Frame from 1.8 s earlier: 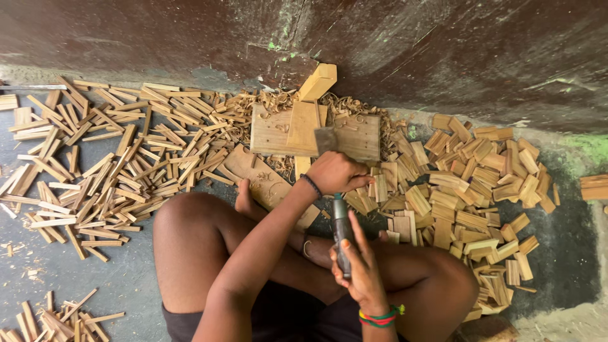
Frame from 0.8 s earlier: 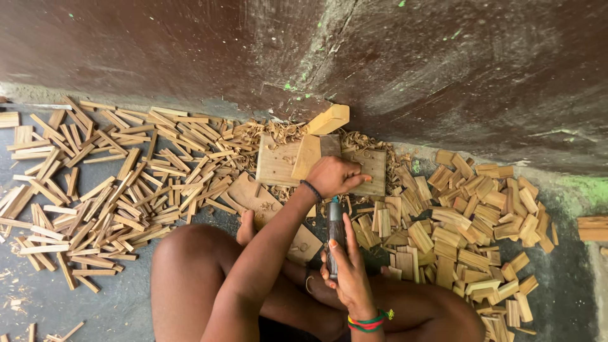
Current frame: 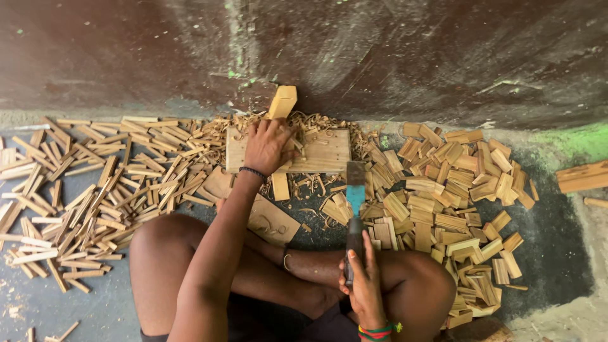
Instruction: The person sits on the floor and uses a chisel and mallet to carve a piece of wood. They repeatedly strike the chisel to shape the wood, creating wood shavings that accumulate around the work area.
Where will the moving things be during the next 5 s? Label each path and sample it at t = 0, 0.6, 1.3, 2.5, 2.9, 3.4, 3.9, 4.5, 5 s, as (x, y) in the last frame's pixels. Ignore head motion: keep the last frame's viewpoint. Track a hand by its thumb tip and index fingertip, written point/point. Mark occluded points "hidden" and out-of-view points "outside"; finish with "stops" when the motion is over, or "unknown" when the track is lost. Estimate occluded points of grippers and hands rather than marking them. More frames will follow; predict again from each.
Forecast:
wide chisel with turquoise blade and dark handle: (355, 217) (348, 212) (349, 211) (345, 211) (300, 215) (300, 201) (298, 201) (302, 185) (386, 206)
left hand: (295, 155)/(296, 127) (298, 157)/(282, 134) (303, 142)/(285, 121) (307, 161)/(280, 127) (331, 196)/(318, 191) (328, 178)/(316, 180) (327, 177)/(311, 181) (322, 163)/(313, 160) (306, 152)/(283, 127)
right hand: (351, 251)/(363, 230) (341, 248)/(356, 227) (339, 246)/(357, 225) (338, 249)/(354, 226) (306, 255)/(314, 228) (301, 239)/(312, 215) (299, 237)/(311, 213) (317, 212)/(317, 192) (375, 242)/(392, 223)

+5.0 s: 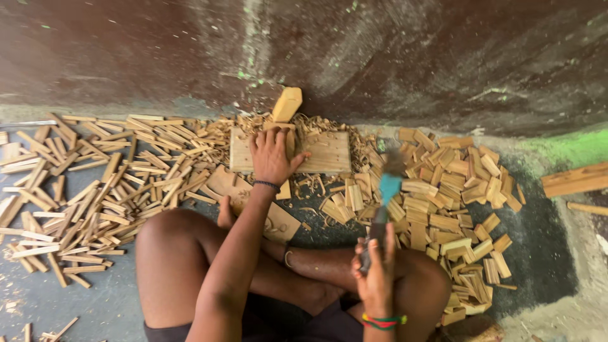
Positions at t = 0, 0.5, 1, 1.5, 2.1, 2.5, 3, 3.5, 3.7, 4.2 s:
wide chisel with turquoise blade and dark handle: (384, 207) (351, 210) (353, 201) (404, 183) (476, 192) (548, 310) (507, 322) (393, 250) (394, 242) (351, 212)
left hand: (307, 153)/(285, 130) (287, 137)/(283, 122) (170, 206)/(166, 198) outside (107, 295)/(93, 297) (136, 265)/(134, 264) (208, 221)/(201, 218) (277, 160)/(270, 140) (284, 169)/(278, 150) (288, 174)/(280, 148)
right hand: (373, 241)/(389, 224) (343, 238)/(355, 222) (345, 219)/(356, 204) (397, 204)/(416, 190) (425, 234)/(433, 229) (462, 333)/(487, 311) (425, 312)/(450, 301) (389, 224)/(403, 216) (439, 102)/(442, 129) (453, 126)/(443, 138)

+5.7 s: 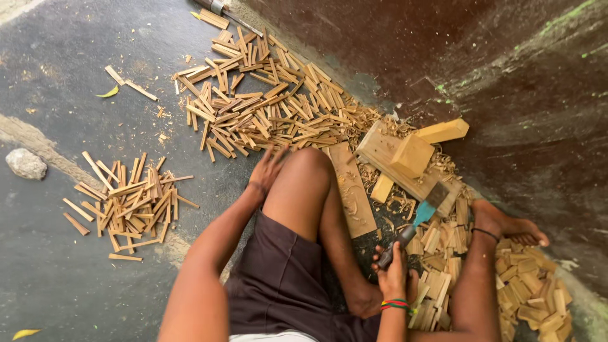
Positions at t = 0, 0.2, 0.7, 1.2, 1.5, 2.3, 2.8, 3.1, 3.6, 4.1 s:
wide chisel with turquoise blade and dark handle: (415, 226) (416, 226) (415, 235) (415, 241) (414, 242) (403, 236) (390, 228) (384, 230) (390, 230) (393, 234)
left hand: (295, 179)/(305, 154) (291, 149)/(294, 137) (256, 108)/(246, 93) (274, 109)/(267, 95) (281, 106)/(275, 97) (302, 96)/(307, 97) (389, 165)/(398, 169) (395, 155)/(404, 157) (390, 164)/(397, 138) (394, 163)/(397, 140)
right hand: (399, 239)/(392, 238) (398, 241)/(392, 241) (392, 248)/(392, 247) (388, 253)/(391, 253) (387, 255)/(390, 254) (377, 247)/(378, 248) (366, 242)/(365, 242) (359, 245)/(359, 246) (369, 251)/(366, 247) (371, 262)/(368, 254)

